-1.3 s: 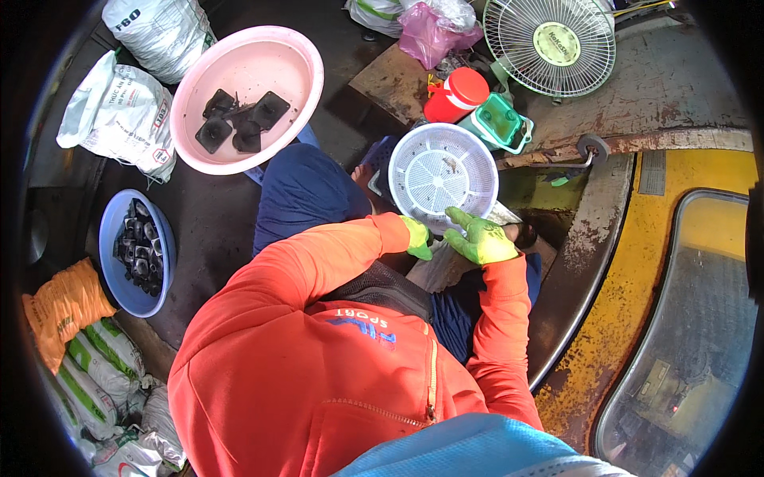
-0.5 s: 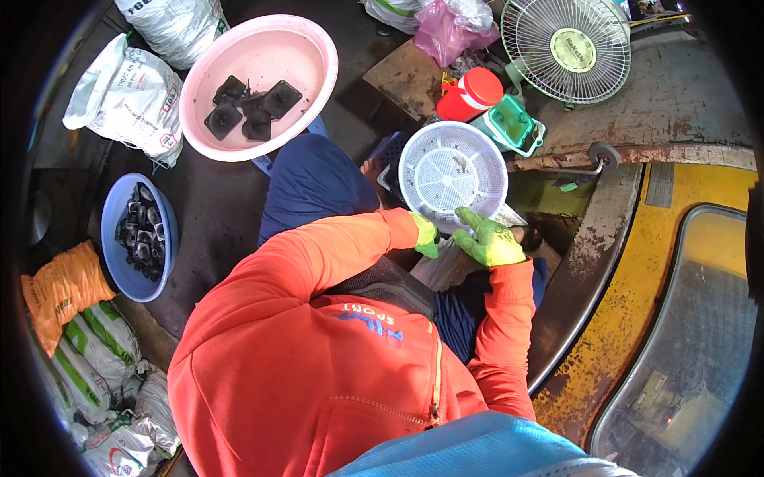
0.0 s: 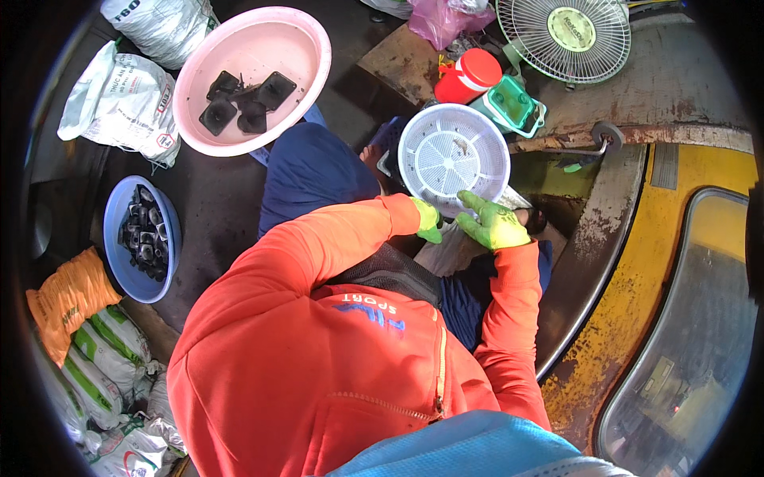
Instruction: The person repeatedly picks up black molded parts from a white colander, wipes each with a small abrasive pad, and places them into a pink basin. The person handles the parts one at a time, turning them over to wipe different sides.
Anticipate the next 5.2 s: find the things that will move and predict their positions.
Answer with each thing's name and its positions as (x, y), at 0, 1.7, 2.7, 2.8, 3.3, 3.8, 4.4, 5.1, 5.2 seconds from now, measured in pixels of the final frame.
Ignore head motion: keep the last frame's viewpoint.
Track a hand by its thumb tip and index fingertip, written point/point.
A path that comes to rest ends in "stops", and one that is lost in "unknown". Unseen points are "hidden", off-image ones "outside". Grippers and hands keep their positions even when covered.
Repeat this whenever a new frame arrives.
white plastic colander: (454, 159) (454, 159) (454, 159) (454, 159) (451, 158) (444, 163) (462, 146) (452, 153) (445, 154)
small thin trimming knife: (445, 223) hidden (444, 222) (442, 221) (435, 215) (427, 209) (426, 209) (408, 206) (405, 206)
right hand: (462, 220)/(464, 193) (464, 219)/(468, 193) (477, 213)/(482, 192) (495, 187)/(511, 176) (489, 176)/(484, 184) (488, 197)/(496, 157) (489, 194)/(522, 163) (477, 184)/(473, 188) (469, 181)/(461, 188)

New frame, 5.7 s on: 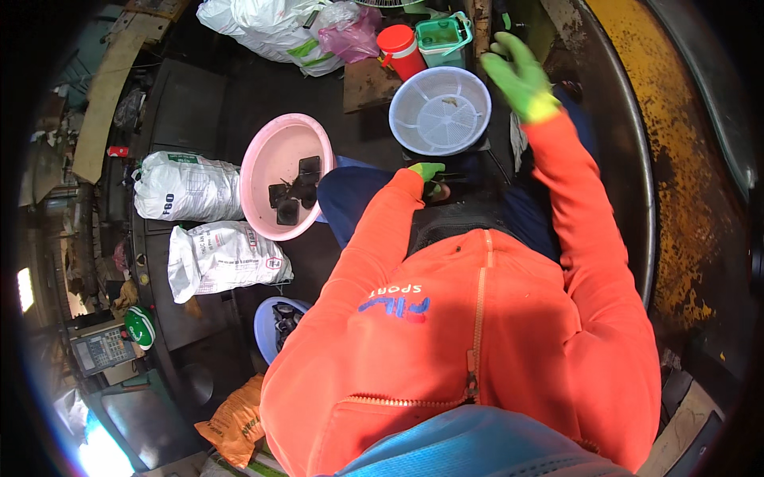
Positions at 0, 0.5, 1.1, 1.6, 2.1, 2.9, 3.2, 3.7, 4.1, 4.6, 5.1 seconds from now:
yellow sliding machine door with window: (704, 89) (704, 89) hidden (644, 68) outside hidden hidden hidden hidden hidden hidden
small thin trimming knife: (445, 174) (457, 168) (472, 160) (457, 173) (443, 173) (442, 176) hidden hidden hidden hidden hidden
left hand: (445, 163)/(443, 177) (460, 180)/(452, 175) (464, 179)/(458, 175) (417, 200)/(409, 195) (410, 200)/(409, 192) (404, 198)/(398, 189) (408, 200)/(407, 191) (411, 200)/(432, 177) (413, 199)/(423, 181) (430, 191)/(438, 174) (414, 170)/(416, 154)
right hand: (485, 59)/(494, 39) (717, 339)/(736, 309) unknown

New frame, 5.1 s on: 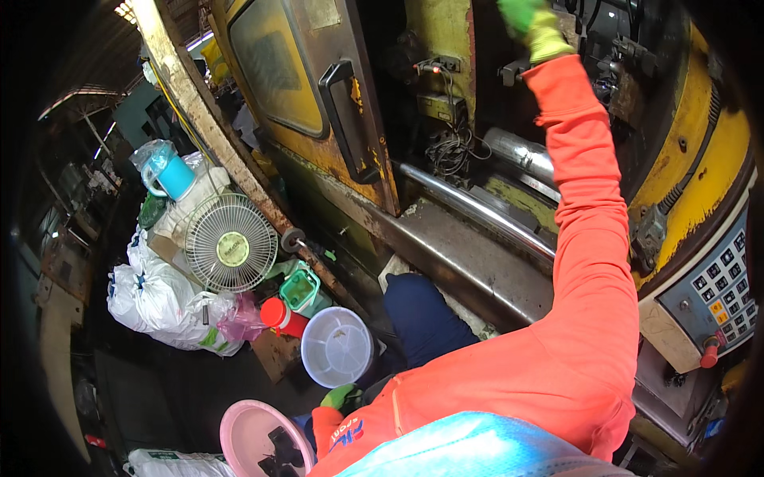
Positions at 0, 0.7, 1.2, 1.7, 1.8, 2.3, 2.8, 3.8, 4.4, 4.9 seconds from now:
yellow sliding machine door with window: (292, 78) (292, 78) (292, 78) (292, 78) (292, 78) (292, 78) (292, 78) (312, 85) (395, 109) (447, 127)
black molded plastic part: hidden (545, 41) (546, 39) (548, 39) (549, 38) (579, 42) hidden hidden hidden hidden
left hand: (353, 395)/(346, 383) (315, 350)/(325, 344) (325, 333)/(334, 328) (336, 328)/(343, 324) (336, 329)/(343, 325) (321, 320)/(328, 316) (349, 132)/(337, 136) (384, 185)/(384, 166) (539, 287)/(546, 271) (525, 355)/(532, 353)
right hand: outside (547, 54)/(549, 50) (543, 44)/(545, 44) (544, 44)/(547, 48) (545, 44)/(549, 49) (572, 51)/(576, 52) (571, 71)/(555, 61) unknown

